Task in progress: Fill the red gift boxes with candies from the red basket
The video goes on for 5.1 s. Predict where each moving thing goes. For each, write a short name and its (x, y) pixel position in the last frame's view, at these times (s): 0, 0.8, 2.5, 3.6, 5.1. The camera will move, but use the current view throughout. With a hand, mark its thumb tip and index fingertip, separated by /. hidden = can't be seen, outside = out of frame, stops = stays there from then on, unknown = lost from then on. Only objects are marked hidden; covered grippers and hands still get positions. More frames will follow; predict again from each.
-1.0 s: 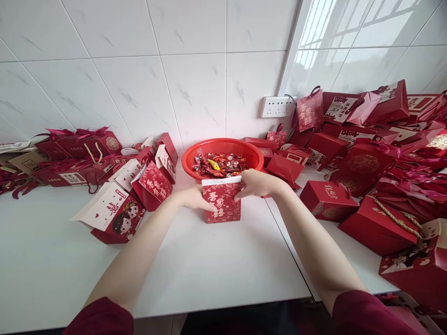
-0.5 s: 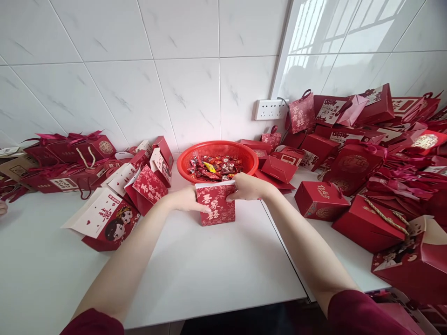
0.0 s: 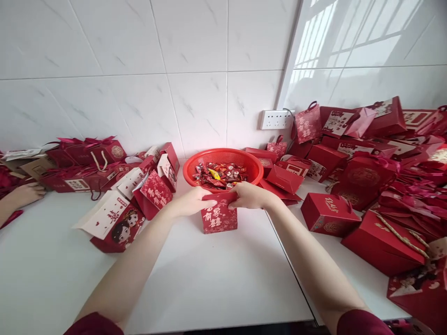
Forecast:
red floral gift box: (219, 212) (136, 248) (133, 213) stops
red gift box with oval window: (284, 180) (284, 180) (284, 180) (251, 152) (207, 214)
left hand: (219, 203)/(213, 209) (120, 242)/(106, 269) (218, 219)/(225, 211) (206, 168)/(227, 176) (213, 208)/(209, 214)
right hand: (231, 208)/(238, 207) (248, 196)/(241, 188) (298, 171)/(304, 171) (267, 178)/(257, 141) (231, 219)/(212, 199)

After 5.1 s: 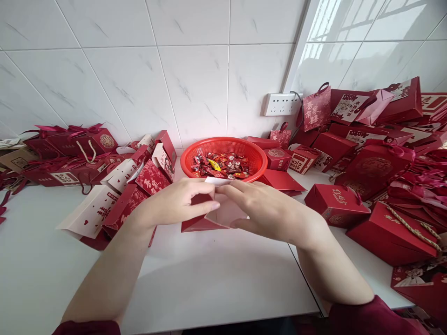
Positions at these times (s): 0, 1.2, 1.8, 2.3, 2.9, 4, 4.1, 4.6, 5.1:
red gift box with oval window: (210, 210) (226, 219) (218, 223) (218, 231) (218, 231) (224, 227) (225, 227) (223, 229) (222, 229)
yellow wrapped candy: (214, 165) (210, 162) (237, 158) (219, 198) (213, 187) (232, 178) (231, 181) (223, 192) hidden
left hand: (216, 204)/(211, 210) (216, 203)/(207, 220) (210, 194)/(211, 195) (219, 202)/(217, 202) (217, 192)/(219, 194) (218, 207)/(224, 197) (222, 212)/(228, 196) (218, 211)/(228, 198) (213, 214)/(227, 199)
right hand: (236, 215)/(215, 194) (207, 166)/(209, 163) (244, 165)/(241, 165) (223, 202)/(222, 188) (217, 190)/(225, 190) (240, 186)/(234, 178) (240, 189)/(232, 179) (233, 197)/(225, 188) (230, 194)/(222, 194)

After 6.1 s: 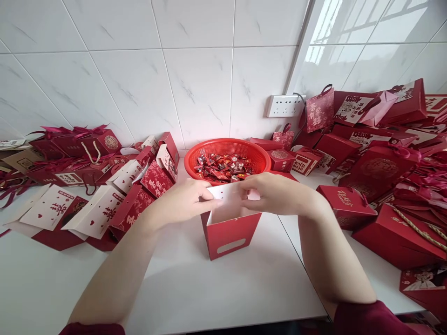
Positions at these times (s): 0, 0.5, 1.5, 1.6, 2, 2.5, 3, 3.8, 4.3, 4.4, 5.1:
red gift box with oval window: (230, 225) (232, 211) (222, 203) (222, 203) (224, 209) (224, 209) (224, 209) (224, 209) (224, 209) (224, 209) (227, 213)
red and gold snack packet: hidden hidden hidden (242, 162) (225, 165) (216, 174) (230, 160) (230, 155) (230, 162) (232, 169) (228, 177)
left hand: (223, 200)/(204, 216) (224, 195)/(211, 204) (220, 192)/(223, 185) (220, 190)/(223, 187) (202, 159)/(216, 172) (215, 179)/(218, 169) (222, 181)/(220, 183) (214, 169)/(215, 181) (210, 175)/(197, 188) (212, 179)/(201, 188) (223, 205)/(215, 204)
right hand: (245, 200)/(244, 204) (250, 185)/(244, 189) (239, 169)/(243, 168) (242, 165)/(246, 166) (245, 166)/(227, 160) (227, 174)/(227, 174) (236, 163)/(234, 159) (225, 174)/(229, 181) (239, 175)/(227, 156) (238, 180)/(230, 166) (232, 189)/(238, 185)

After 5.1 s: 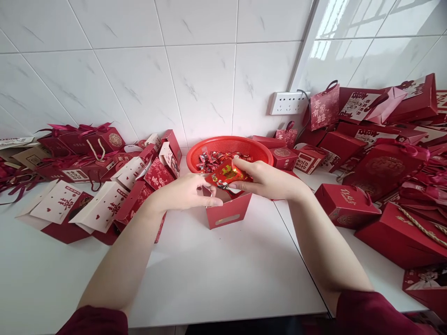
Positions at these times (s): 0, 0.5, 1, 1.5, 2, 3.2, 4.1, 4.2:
red gift box with oval window: (228, 208) (228, 207) (228, 202) (234, 217) (230, 212) (232, 196) (232, 203) (232, 203)
red and gold snack packet: (229, 174) (231, 181) (230, 199) (230, 218) (230, 218) hidden hidden hidden
small red and white wrapped candy: hidden hidden hidden hidden hidden (243, 157) (230, 180) (229, 180)
left hand: (224, 202)/(216, 201) (219, 199)/(207, 198) (219, 198)/(210, 198) (222, 231)/(221, 228) (218, 216)/(223, 225) (221, 182)/(227, 177) (221, 175)/(222, 179) (220, 176)/(219, 181)
right hand: (232, 186)/(238, 182) (239, 190)/(237, 189) (239, 187)/(230, 193) (253, 155)/(249, 158) unknown

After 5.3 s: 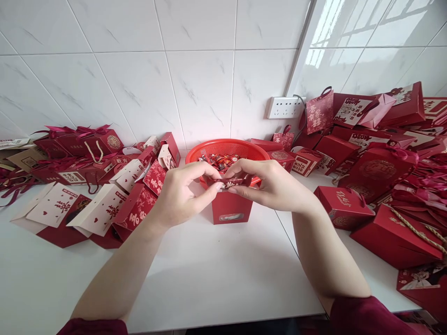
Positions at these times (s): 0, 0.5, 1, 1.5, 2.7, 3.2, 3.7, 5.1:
red gift box with oval window: (232, 206) (232, 206) (232, 206) (235, 202) (229, 200) (231, 197) (229, 201) (68, 333)
small red and white wrapped candy: (231, 182) (229, 179) (225, 175) (242, 176) hidden hidden hidden hidden
left hand: (219, 184)/(221, 184) (223, 187)/(222, 171) (222, 179)/(222, 179) (227, 194)/(225, 199) (221, 183)/(220, 186) (223, 189)/(223, 159) (226, 179)/(231, 187) outside/(21, 330)
right hand: (233, 190)/(225, 182) (239, 186)/(229, 183) (231, 190)/(225, 173) (254, 183)/(249, 176) (235, 178)/(238, 186) (245, 185)/(237, 168) (245, 182)/(246, 192) (260, 199)/(253, 197)

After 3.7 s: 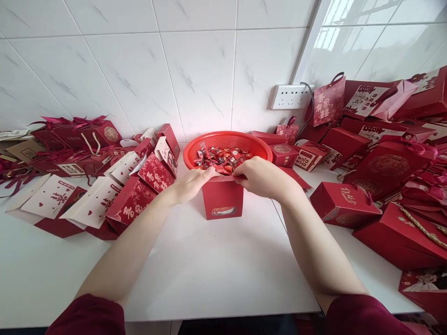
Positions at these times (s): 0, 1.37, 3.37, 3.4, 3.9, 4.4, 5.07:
red gift box with oval window: (223, 197) (54, 327) hidden hidden (180, 136) (177, 141) (177, 141)
left hand: (221, 174)/(227, 182) outside/(8, 322) unknown
right hand: (242, 177)/(243, 187) (255, 196)/(249, 193) (264, 161)/(260, 164) (264, 161)/(260, 163) (260, 162)/(257, 166) (256, 170)/(254, 171) (249, 178)/(249, 179)

